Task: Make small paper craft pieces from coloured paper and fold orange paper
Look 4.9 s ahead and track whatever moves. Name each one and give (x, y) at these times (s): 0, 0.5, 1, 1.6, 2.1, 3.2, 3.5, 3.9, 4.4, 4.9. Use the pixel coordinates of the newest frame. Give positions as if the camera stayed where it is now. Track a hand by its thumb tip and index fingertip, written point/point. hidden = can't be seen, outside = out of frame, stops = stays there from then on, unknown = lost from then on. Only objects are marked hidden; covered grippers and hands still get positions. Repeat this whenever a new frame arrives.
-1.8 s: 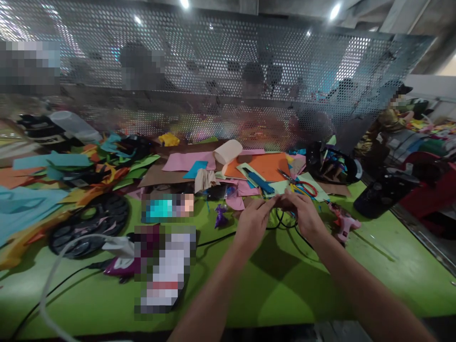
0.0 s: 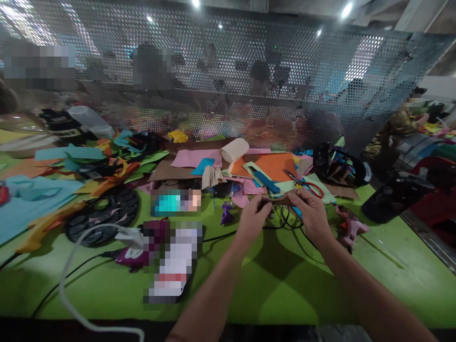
left hand: (271, 204)/(271, 207) (270, 203)/(270, 205) (266, 197)/(269, 204) (272, 201)/(267, 212) (275, 202)/(272, 215) (276, 202)/(273, 213) (275, 202)/(271, 212) (278, 203)/(273, 214) (276, 202)/(274, 210) (279, 206)/(279, 214)
right hand: (289, 195)/(286, 199) (288, 195)/(287, 204) (288, 194)/(286, 199) (289, 195)/(288, 198) (287, 198)/(283, 204) (283, 202)/(282, 204) (282, 202)/(282, 204) (282, 202)/(282, 205) (284, 199)/(286, 189) (282, 202)/(284, 202)

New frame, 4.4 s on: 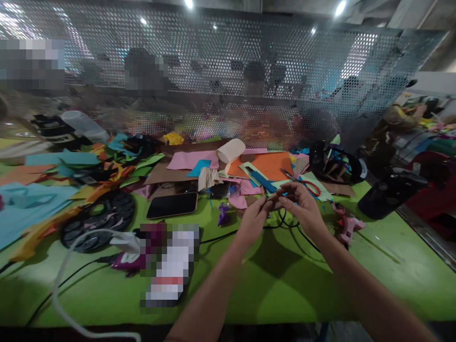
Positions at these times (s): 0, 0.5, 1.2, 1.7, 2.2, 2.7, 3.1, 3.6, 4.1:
small brown paper piece: (273, 202) (276, 205) (281, 201) (282, 199) (281, 201) (281, 204) (279, 206) (277, 208) (281, 201)
right hand: (279, 199)/(281, 189) (277, 201)/(280, 201) (285, 194)/(290, 193) (289, 192)/(293, 190) (287, 195)/(291, 193) (284, 197)/(288, 196) (281, 200)/(283, 198) (274, 207)/(278, 204) (285, 192)/(282, 200)

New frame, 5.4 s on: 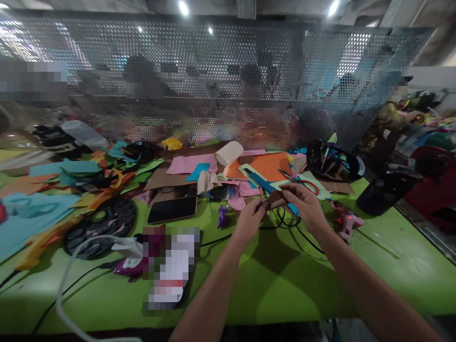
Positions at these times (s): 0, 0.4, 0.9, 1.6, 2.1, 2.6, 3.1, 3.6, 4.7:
small brown paper piece: (274, 199) (272, 203) (274, 200) (271, 207) (271, 208) (272, 206) stops
left hand: (268, 203)/(266, 212) (268, 204)/(267, 213) (270, 201)/(268, 214) (271, 202)/(272, 211) (272, 203)/(272, 212) (274, 204)/(273, 213) (274, 204)/(273, 214) (278, 207)/(277, 211) (273, 203)/(273, 210)
right hand: (283, 192)/(280, 190) (278, 200)/(280, 201) (281, 198)/(285, 201) (279, 200)/(282, 202) (277, 201)/(281, 204) (274, 204)/(281, 208) (274, 204)/(277, 203) (277, 204)/(280, 207) (281, 199)/(277, 201)

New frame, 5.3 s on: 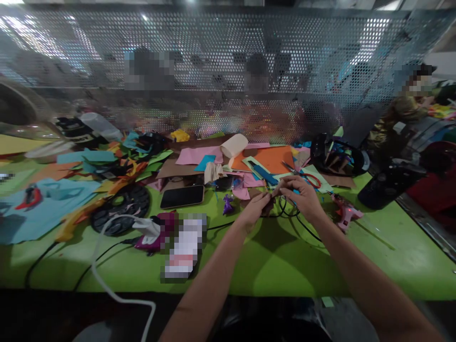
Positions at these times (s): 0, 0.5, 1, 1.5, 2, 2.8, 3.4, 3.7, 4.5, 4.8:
small brown paper piece: (274, 196) (278, 190) (276, 190) (277, 191) (275, 191) (277, 190) (281, 189) (280, 188) (275, 192) (277, 193)
right hand: (281, 189)/(281, 191) (286, 184)/(285, 190) (284, 186)/(282, 190) (284, 186)/(285, 190) (281, 189)/(284, 191) (283, 187)/(287, 192) (287, 184)/(292, 188) (285, 185)/(290, 189) (276, 194)/(279, 197) (272, 201)/(272, 198)

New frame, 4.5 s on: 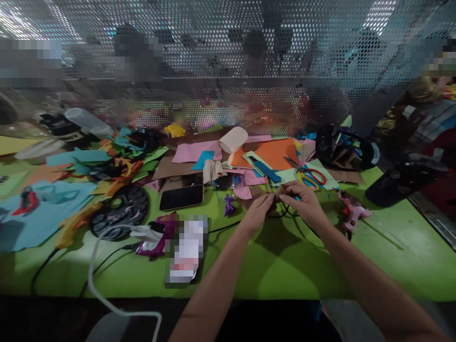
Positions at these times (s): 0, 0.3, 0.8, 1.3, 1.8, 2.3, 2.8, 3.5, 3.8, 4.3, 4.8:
left hand: (275, 194)/(277, 205) (277, 195)/(281, 203) (274, 193)/(277, 198) (275, 194)/(279, 197) (279, 197)/(284, 195) (276, 195)/(275, 200) (276, 201)/(274, 203) (276, 206)/(274, 208) (278, 202)/(277, 206) (277, 201)/(274, 207) (275, 197)/(272, 208)
right hand: (280, 196)/(283, 199) (276, 203)/(275, 199) (279, 197)/(279, 199) (281, 195)/(283, 198) (283, 193)/(287, 197) (289, 187)/(291, 191) (290, 187)/(292, 191) (288, 188)/(290, 193) (292, 185)/(291, 190) (289, 186)/(289, 188) (287, 188)/(285, 189)

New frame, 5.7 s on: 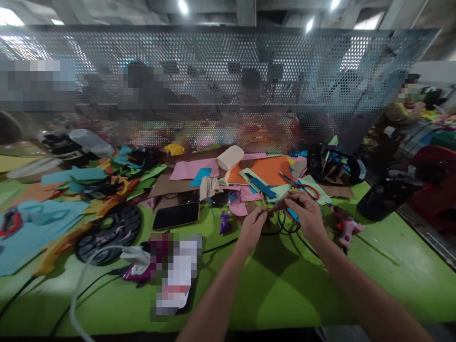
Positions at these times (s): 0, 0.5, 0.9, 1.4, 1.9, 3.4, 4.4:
right hand: (286, 200)/(286, 202) (284, 202)/(282, 203) (284, 202)/(283, 203) (282, 204)/(282, 206) (281, 204)/(280, 207) (278, 206)/(280, 209) (276, 209)/(275, 209)

